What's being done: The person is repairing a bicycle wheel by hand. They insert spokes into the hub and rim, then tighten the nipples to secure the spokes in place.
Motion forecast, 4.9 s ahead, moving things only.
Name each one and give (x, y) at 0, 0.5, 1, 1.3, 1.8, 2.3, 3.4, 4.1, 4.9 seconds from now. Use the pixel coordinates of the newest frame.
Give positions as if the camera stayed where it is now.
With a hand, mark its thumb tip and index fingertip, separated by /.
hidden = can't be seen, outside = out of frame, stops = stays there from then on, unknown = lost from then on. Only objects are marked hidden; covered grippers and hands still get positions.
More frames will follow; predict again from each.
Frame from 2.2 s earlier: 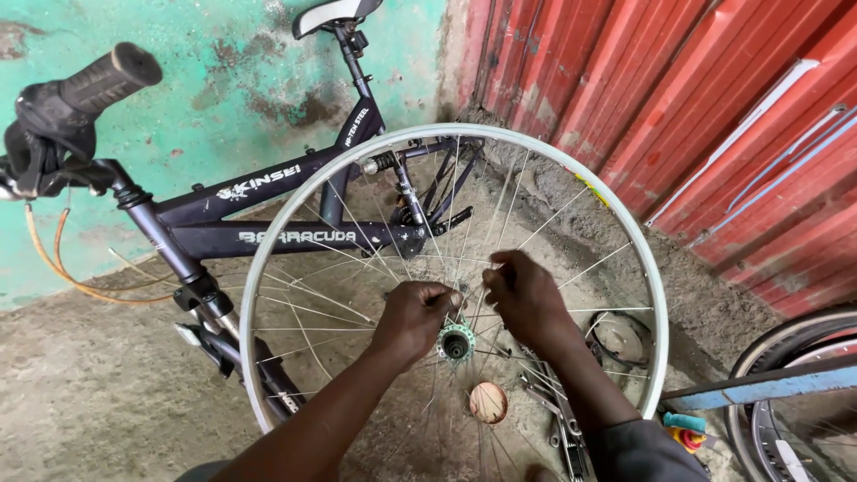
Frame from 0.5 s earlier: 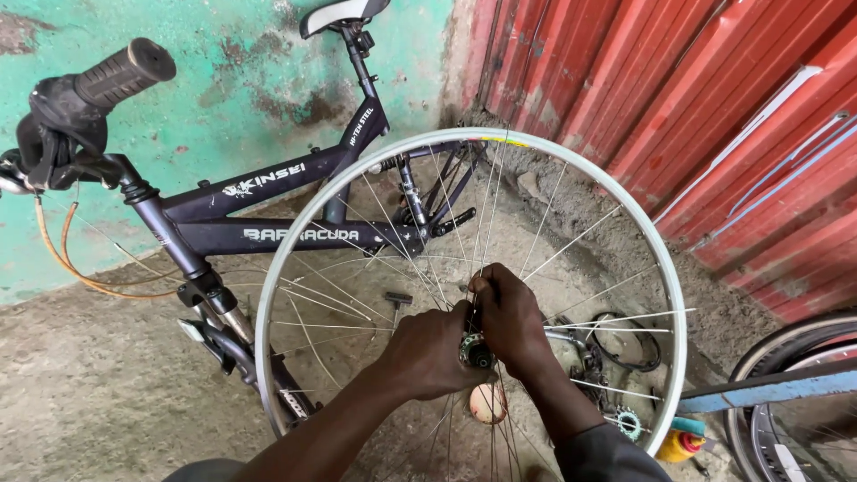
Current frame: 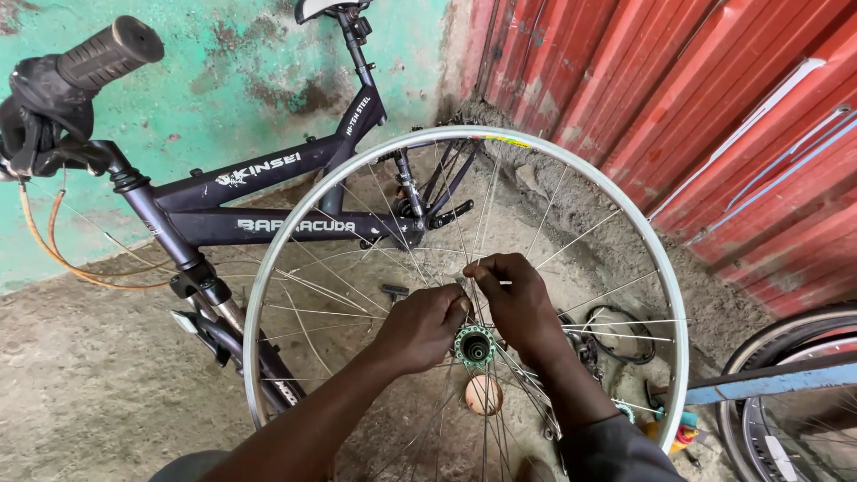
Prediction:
silver spoked bicycle wheel: (470, 340) (462, 334) (457, 327) (456, 325) (455, 329) (456, 326) (467, 343) (470, 353) (479, 358)
thin metal spoke: (482, 238) (460, 225) (448, 223) (444, 218) (439, 220) (437, 221) (492, 237) (484, 233) (488, 242)
left hand: (461, 310)/(459, 317) (451, 299)/(451, 311) (442, 292)/(448, 303) (439, 291)/(446, 302) (440, 294)/(444, 307) (437, 288)/(443, 302) (465, 315)/(462, 318) (473, 332)/(471, 333) (479, 340)/(469, 347)
right hand: (480, 269)/(473, 272) (480, 326)/(470, 326) (510, 301)/(498, 302) (501, 305)/(487, 305) (479, 324)/(461, 325) (496, 318)/(477, 315) (489, 293)/(491, 282) (492, 270)/(483, 280) (496, 270)/(487, 265)

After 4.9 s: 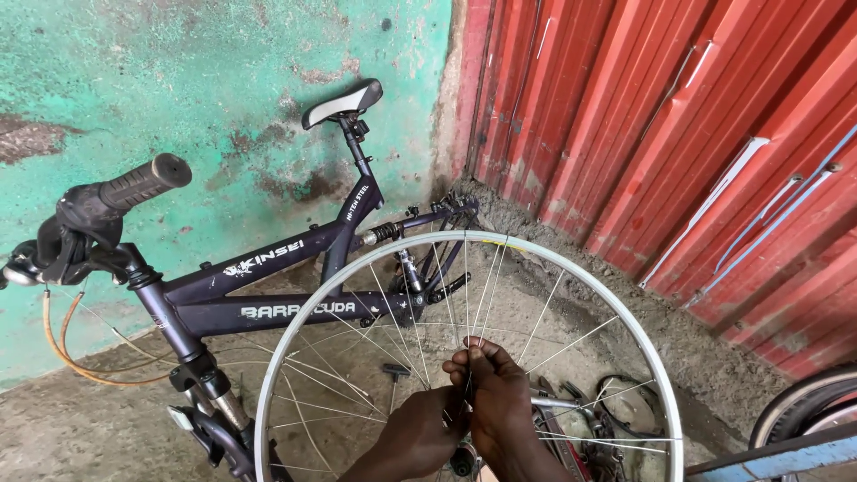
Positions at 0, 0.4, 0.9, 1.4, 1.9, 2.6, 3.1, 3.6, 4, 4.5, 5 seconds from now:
silver spoked bicycle wheel: (466, 445) (459, 451) (497, 425) (499, 420) (500, 418) (497, 421) (483, 396) (432, 390) (392, 375) (384, 373) (385, 375)
thin metal spoke: (469, 321) (473, 326) (463, 327) (457, 351) (456, 355) (452, 356) (455, 349) (404, 342) (374, 319) (364, 313) (366, 314)
left hand: (465, 424)/(456, 432) (461, 429)/(454, 433) (359, 261)/(354, 224) (384, 292)/(391, 259) (380, 291)/(391, 262) (387, 294)/(397, 266) (393, 295)/(403, 265) (359, 295)/(373, 272) (338, 294)/(351, 272) (323, 294)/(338, 273) (326, 293)/(340, 273)
right hand: (477, 350)/(469, 344) (480, 351)/(472, 345) (479, 346)/(466, 340) (478, 346)/(465, 350) (476, 341)/(465, 357) (473, 346)/(460, 358) (495, 326)/(477, 337) (442, 309)/(418, 315) (406, 308)/(383, 310) (389, 307)/(373, 306) (387, 311)/(371, 307)

